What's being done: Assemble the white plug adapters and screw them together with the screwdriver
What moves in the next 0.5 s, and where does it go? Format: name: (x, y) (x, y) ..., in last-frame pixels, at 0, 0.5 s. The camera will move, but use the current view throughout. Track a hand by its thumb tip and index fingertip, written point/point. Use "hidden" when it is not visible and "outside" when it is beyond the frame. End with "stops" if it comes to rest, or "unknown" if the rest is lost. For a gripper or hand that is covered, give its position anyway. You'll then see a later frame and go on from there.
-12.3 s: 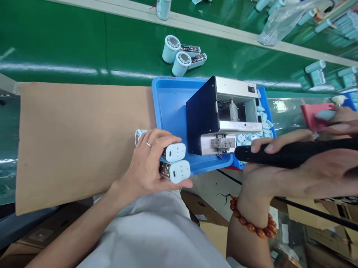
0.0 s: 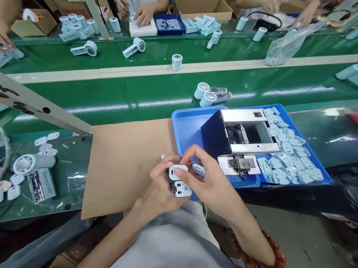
pale blue end cap: (199, 170) (217, 170)
left hand: (189, 187)/(175, 167) (197, 189)/(178, 180)
right hand: (172, 172)/(184, 167) (212, 165)/(212, 153)

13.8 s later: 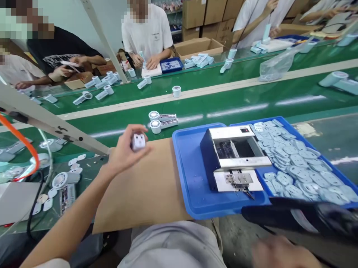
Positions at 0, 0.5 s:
single pale blue device body: (137, 142) (181, 214)
left hand: (149, 146)/(143, 131) outside/(192, 204)

